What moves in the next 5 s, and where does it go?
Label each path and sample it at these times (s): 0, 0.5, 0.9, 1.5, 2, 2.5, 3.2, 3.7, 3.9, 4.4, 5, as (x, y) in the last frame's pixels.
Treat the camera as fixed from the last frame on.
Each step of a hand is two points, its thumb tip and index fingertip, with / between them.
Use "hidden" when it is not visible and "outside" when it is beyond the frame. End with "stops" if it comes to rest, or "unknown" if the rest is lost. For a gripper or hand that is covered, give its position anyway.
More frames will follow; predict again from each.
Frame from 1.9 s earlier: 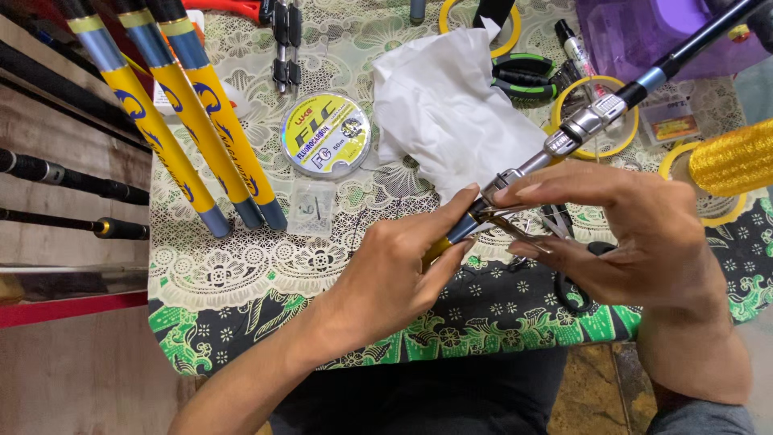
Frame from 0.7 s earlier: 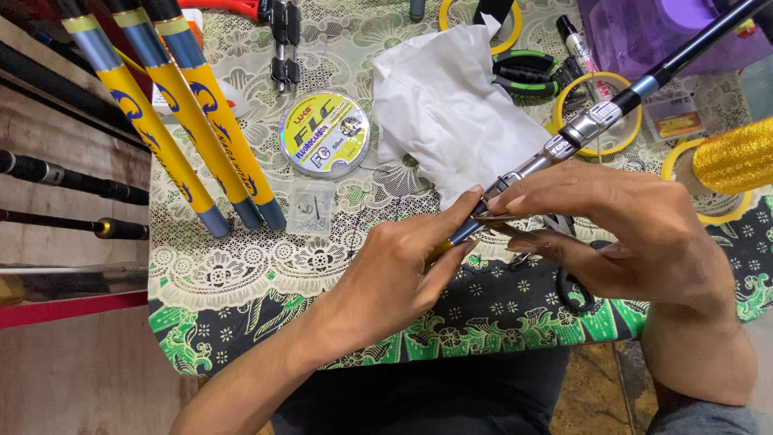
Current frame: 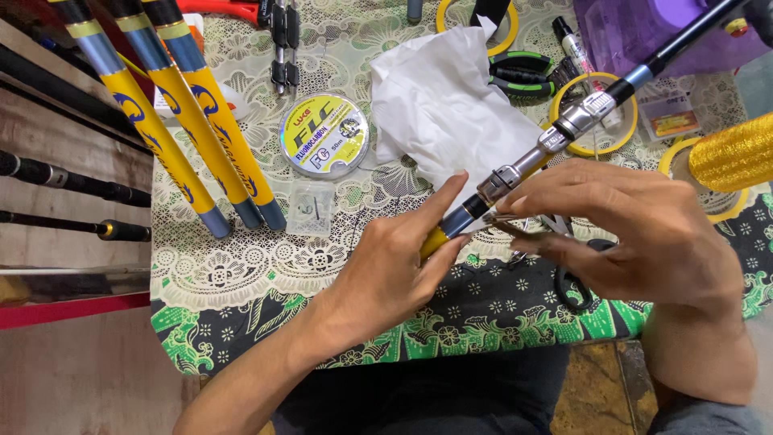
yellow and black fishing rod with metal reel seat: (575, 121) (577, 108) (584, 114) (575, 100) (592, 117) (586, 104) (585, 114) (570, 104) (577, 114) (584, 119) (585, 125)
metal nail clipper: (510, 226) (540, 198) (573, 193) (605, 243) (544, 250) (541, 252) (536, 252) (523, 254) (525, 260) (500, 272) (497, 281)
left hand: (463, 244)/(460, 172) (460, 236)/(455, 210) (468, 236)/(465, 223) (464, 244)/(443, 237) (471, 250)/(462, 230) (473, 257)/(464, 243) (473, 260)/(471, 227) (470, 260)/(453, 270) (473, 271)/(467, 278) (474, 278)/(442, 287) (474, 284)/(473, 290)
right hand: (515, 254)/(520, 211) (530, 225)/(541, 217) (571, 214)/(572, 200) (628, 271)/(613, 246) (565, 270)/(541, 259) (565, 274)/(541, 259) (553, 269)/(533, 258) (538, 277)/(522, 259) (541, 289)/(545, 263) (490, 305)/(549, 292) (484, 308)/(539, 296)

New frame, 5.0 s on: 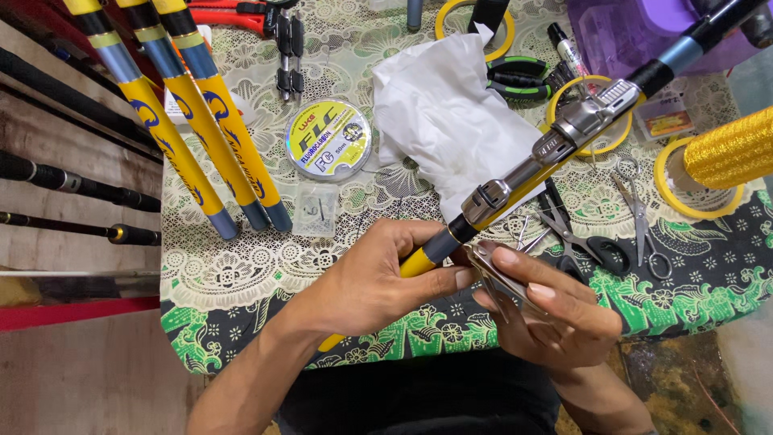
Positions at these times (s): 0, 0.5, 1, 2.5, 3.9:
yellow and black fishing rod with metal reel seat: (577, 123) (581, 127) (575, 125) (544, 148) (500, 243)
metal nail clipper: (498, 275) (497, 278) (494, 277) (646, 208) (646, 208)
left hand: (475, 277)/(474, 283) (475, 278)/(470, 284) (476, 274)/(467, 283) (468, 293)/(460, 301) (425, 344)/(418, 337)
right hand: (485, 302)/(538, 288) (487, 298)/(524, 292) (485, 296)/(525, 287) (566, 245)/(577, 233) (636, 219)/(619, 218)

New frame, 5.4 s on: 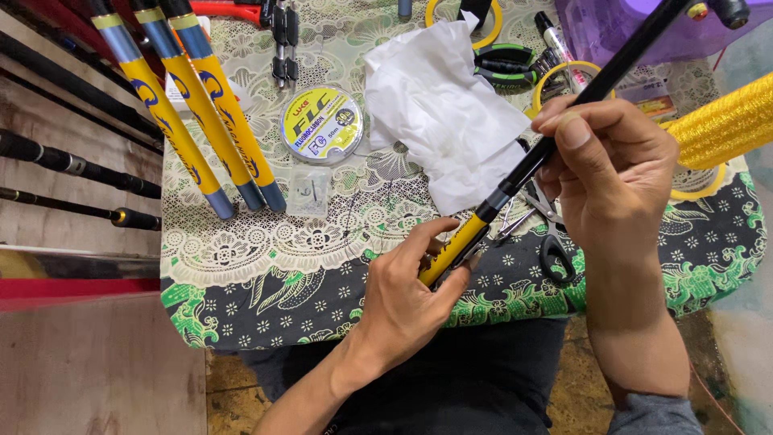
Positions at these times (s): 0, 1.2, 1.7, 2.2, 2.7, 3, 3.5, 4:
yellow and black fishing rod with metal reel seat: (469, 234) (443, 230) (440, 234) (434, 239) (438, 242) (436, 242) (435, 244) (431, 250)
left hand: (469, 264)/(455, 220) (467, 241)/(441, 191) (467, 246)/(432, 195) (455, 250)/(427, 210) (453, 253)/(436, 222) (452, 252)/(437, 218) (451, 254)/(435, 217) (450, 265)/(437, 219)
right hand: (568, 125)/(556, 129) (531, 197)/(531, 196) (514, 230)/(512, 223) (493, 248)/(492, 246) (482, 248)/(482, 254) stops

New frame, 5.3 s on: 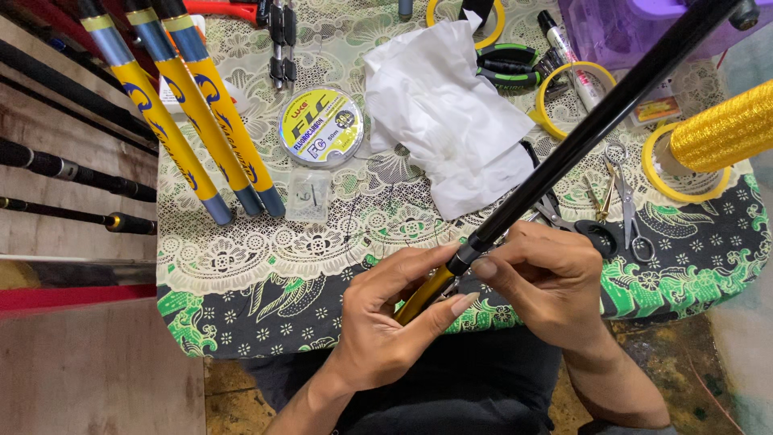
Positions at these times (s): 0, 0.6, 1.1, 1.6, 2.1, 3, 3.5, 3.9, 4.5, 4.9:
yellow and black fishing rod with metal reel seat: (442, 280) (439, 286) (433, 298) (361, 306) (351, 304) (336, 293) (335, 292) (332, 288) (363, 279) (370, 281)
thin metal needle tool: hidden hidden hidden hidden hidden (325, 160) (326, 161) (334, 161) (525, 255) (449, 291)
left hand: (468, 302)/(457, 248) (465, 311)/(463, 259) (447, 295)/(442, 278) (387, 307)/(373, 286) (381, 299)/(365, 280) (361, 286)/(347, 275) (361, 286)/(349, 275) (356, 277)/(344, 266) (387, 265)/(371, 259) (394, 268)/(379, 259)
right hand: (474, 261)/(482, 275) (470, 269)/(478, 283) (456, 290)/(466, 310) (554, 131)/(569, 136) (571, 112)/(572, 114) (346, 164)/(357, 169) (347, 165)/(359, 173) (352, 159)/(370, 172) (549, 248)/(542, 252) (490, 309)/(485, 308)

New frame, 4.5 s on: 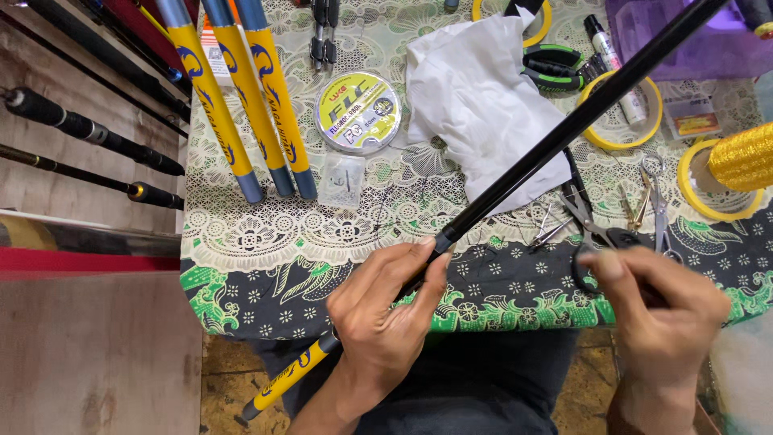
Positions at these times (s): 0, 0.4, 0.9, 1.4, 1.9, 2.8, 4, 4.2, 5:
yellow and black fishing rod with metal reel seat: (420, 266) (427, 268) (427, 269) (428, 269) (406, 273) (397, 278) (407, 260) (410, 258) (412, 256)
thin metal needle tool: (577, 256) (503, 285) (498, 285) (503, 286) (642, 162) (624, 96) (622, 133) stops
left hand: (444, 254)/(432, 247) (451, 258)/(439, 247) (450, 258)/(438, 247) (452, 258)/(439, 247) (430, 262)/(418, 249) (422, 266)/(408, 249) (436, 253)/(424, 231) (439, 248)/(427, 229) (442, 248)/(430, 230)
right hand: (602, 251)/(591, 255) (542, 308)/(534, 306) (528, 303)/(521, 304) (544, 306)/(535, 305) (641, 189)/(646, 204) (611, 104)/(622, 108) (677, 197)/(678, 190) (737, 212)/(734, 215) (629, 213)/(649, 202)

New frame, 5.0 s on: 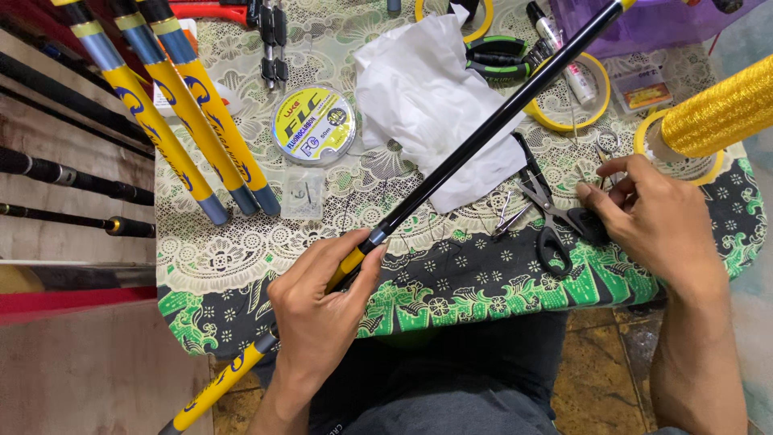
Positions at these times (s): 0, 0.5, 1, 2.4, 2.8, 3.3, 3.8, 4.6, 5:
yellow and black fishing rod with metal reel seat: (353, 260) (361, 250) (369, 244) (372, 248) (372, 248) (371, 245) (360, 231) (391, 194) (395, 197)
metal nail clipper: (603, 184) (608, 180) (648, 185) (418, 224) (419, 225) (418, 220) (592, 177) (585, 181) hidden
left hand: (382, 249)/(368, 233) (396, 241)/(370, 210) (408, 253)/(383, 213) (391, 251)/(389, 219) (391, 250)/(389, 219) (393, 248)/(388, 210) (386, 236)/(373, 192) (415, 195)/(404, 157) (418, 200)/(405, 164)
right hand: (583, 192)/(603, 179) (591, 185)/(597, 184) (656, 179)/(653, 189) (424, 256)/(413, 200) (427, 254)/(413, 203) (418, 242)/(417, 202) (592, 178)/(595, 189) (573, 194)/(590, 197) (565, 191)/(573, 190)

